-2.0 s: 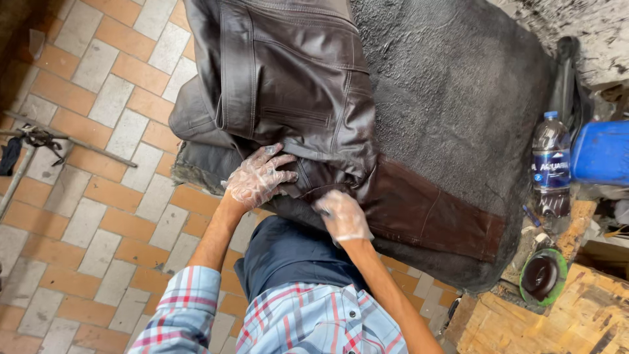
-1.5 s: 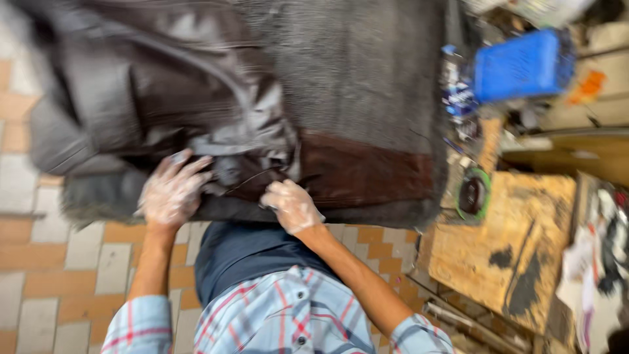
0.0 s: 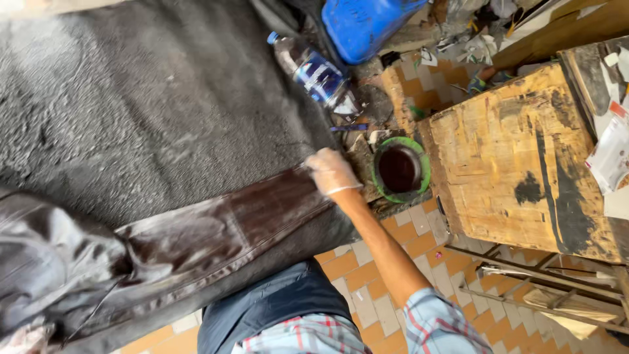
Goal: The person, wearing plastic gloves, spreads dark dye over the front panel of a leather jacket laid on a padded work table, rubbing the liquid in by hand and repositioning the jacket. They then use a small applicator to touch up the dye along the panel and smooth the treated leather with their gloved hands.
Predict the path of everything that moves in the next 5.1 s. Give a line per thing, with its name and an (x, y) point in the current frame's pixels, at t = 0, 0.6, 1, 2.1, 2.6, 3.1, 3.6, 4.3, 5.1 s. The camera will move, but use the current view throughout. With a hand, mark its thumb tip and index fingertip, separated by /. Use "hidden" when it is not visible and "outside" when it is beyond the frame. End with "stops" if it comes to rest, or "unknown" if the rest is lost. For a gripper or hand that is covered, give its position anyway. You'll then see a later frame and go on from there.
dark brown leather jacket: (69, 261) (70, 259) (72, 258) (68, 270) (83, 263) (88, 260) (81, 263) stops
small dark applicator sponge: hidden (329, 154) (335, 169) (339, 186) (338, 200) (345, 183) (325, 166) (314, 203) (338, 219)
left hand: (74, 300)/(67, 293) (318, 207)/(327, 189) (312, 215)/(315, 195) (322, 218)/(322, 199) (323, 212)/(330, 201) (325, 214)/(327, 198) (311, 181)/(305, 168) (305, 183)/(307, 176) (302, 196)/(301, 199)
right hand: (316, 172)/(310, 166) (326, 160)/(326, 148) (333, 174)/(332, 162) (337, 190)/(335, 180) (340, 204)/(336, 195) (340, 188)/(342, 177) (318, 168)/(320, 159) (315, 208)/(312, 200) (340, 225)/(339, 212)

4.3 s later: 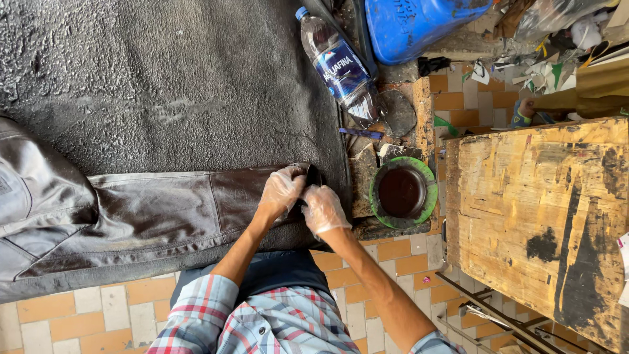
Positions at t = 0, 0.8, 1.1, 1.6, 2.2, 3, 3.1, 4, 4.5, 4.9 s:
dark brown leather jacket: (49, 202) (53, 206) (55, 206) (53, 204) (50, 204) (58, 207) (59, 208) (60, 207) (49, 204) (12, 194)
small dark applicator sponge: (305, 202) (324, 225) (305, 207) (302, 210) (317, 189) (333, 195) (329, 198) (349, 214) (347, 214) hidden
left hand: (300, 178)/(305, 171) (295, 190)/(294, 192) (292, 198)/(290, 201) (291, 200)/(293, 200) (301, 180)/(304, 161) (309, 204)/(316, 196) (308, 205)/(313, 197) (321, 201)/(319, 191) (321, 206)/(313, 172) (149, 231)/(131, 206)
right hand: (305, 206)/(304, 198) (324, 232)/(327, 218) (305, 213)/(308, 202) (301, 212)/(305, 202) (312, 192)/(318, 182) (332, 203)/(335, 187) (328, 207)/(329, 191) (344, 218)/(350, 204) (342, 218)/(349, 202) (316, 224)/(301, 212)

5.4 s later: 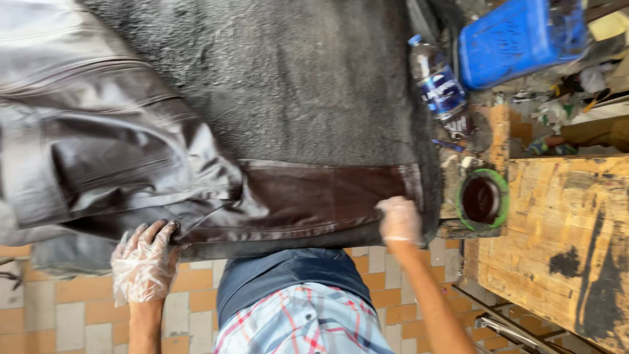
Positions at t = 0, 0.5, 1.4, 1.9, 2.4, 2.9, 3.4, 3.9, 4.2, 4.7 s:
dark brown leather jacket: (133, 157) (126, 149) (145, 156) (2, 111) (114, 66) (210, 108) (207, 98) (267, 90) (258, 90) (203, 107)
small dark applicator sponge: hidden hidden hidden hidden (432, 237) (412, 207) (395, 181) (500, 224) (497, 211) (419, 166)
left hand: (176, 251)/(170, 227) (174, 254)/(187, 229) (144, 227)/(144, 223) unknown
right hand: (392, 213)/(379, 208) (391, 236)/(377, 226) (412, 219)/(400, 201) (379, 188)/(358, 174) (446, 247)/(418, 224) (439, 196)/(419, 181) (394, 187)/(399, 171) (495, 226)/(510, 218) (492, 208)/(506, 198) (413, 171)/(424, 160)

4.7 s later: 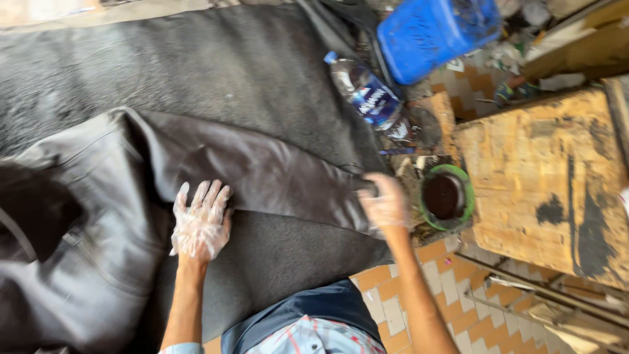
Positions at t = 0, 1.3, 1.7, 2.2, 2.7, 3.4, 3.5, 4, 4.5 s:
dark brown leather jacket: (113, 211) (93, 205) (110, 187) (126, 173) (121, 177) (132, 186) (131, 190) (124, 194) (117, 195)
small dark applicator sponge: (367, 187) (383, 236) (378, 223) (371, 206) (377, 202) (385, 197) (402, 199) (383, 195) (380, 219)
left hand: (226, 210)/(227, 186) (175, 219)/(156, 179) (174, 222)/(167, 183) (174, 218)/(166, 186) (175, 214)/(167, 182) (190, 161)/(180, 146) (190, 163)/(180, 147) (191, 160)/(182, 141) (193, 158)/(182, 142)
right hand: (363, 193)/(370, 179) (385, 239)/(382, 223) (356, 217)/(348, 214) (372, 207)/(363, 200) (361, 184)/(354, 181) (387, 202)/(381, 194) (402, 202)/(395, 193) (390, 207)/(386, 195) (382, 224)/(376, 213)

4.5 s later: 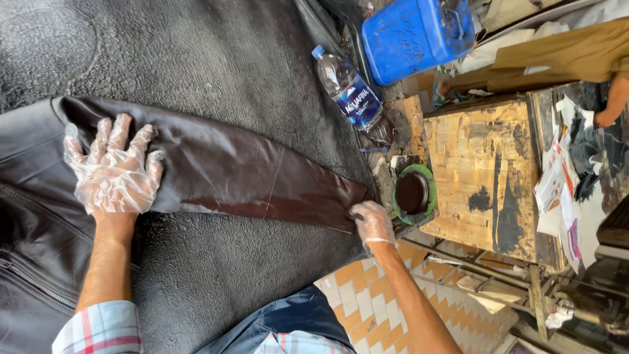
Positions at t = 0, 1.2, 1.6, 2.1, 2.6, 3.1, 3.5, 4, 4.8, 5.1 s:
dark brown leather jacket: (59, 202) (56, 209) (56, 203) (56, 206) (48, 207) (44, 204) (43, 207) stops
small dark applicator sponge: (357, 215) hidden (321, 188) (329, 178) (294, 169) (278, 151) (241, 148) (310, 177) (331, 200) (338, 208)
right hand: (358, 221)/(353, 210) (299, 198)/(290, 191) (323, 191)/(319, 182) (322, 180)/(319, 170) (297, 168)/(289, 163) (279, 152)/(273, 149) (246, 155)/(242, 146) (308, 184)/(307, 172) (223, 185)/(216, 184) (338, 208)/(335, 204)

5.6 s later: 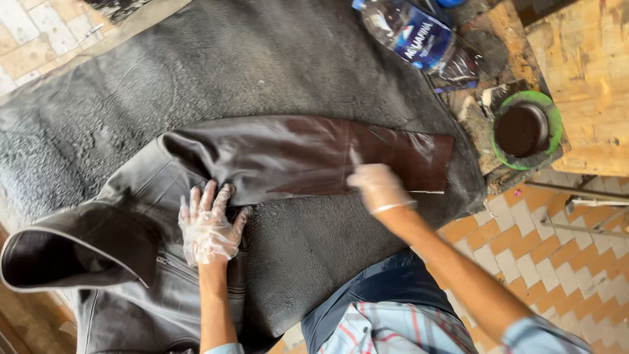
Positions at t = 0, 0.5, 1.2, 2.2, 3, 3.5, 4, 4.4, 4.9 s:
dark brown leather jacket: (172, 221) (172, 219) (168, 219) (167, 220) (171, 214) (168, 216) (178, 219) (172, 235) (237, 240)
small dark applicator sponge: hidden hidden hidden hidden (400, 141) (415, 140) (433, 183) (424, 169) (443, 167)
left hand: (251, 212)/(227, 184) (235, 209)/(228, 184) (237, 211)/(228, 189) (234, 207)/(225, 187) (235, 207)/(226, 187) (235, 205)/(225, 183) (229, 248)/(207, 220) (196, 260)/(177, 250) (280, 245)/(259, 259)
right hand: (361, 182)/(354, 186) (297, 192)/(294, 198) (373, 192)/(363, 193) (298, 171)/(295, 173) (403, 136)/(392, 138) (422, 142)/(411, 139) (425, 184)/(430, 171) (428, 167)/(433, 151) (443, 163)/(445, 148)

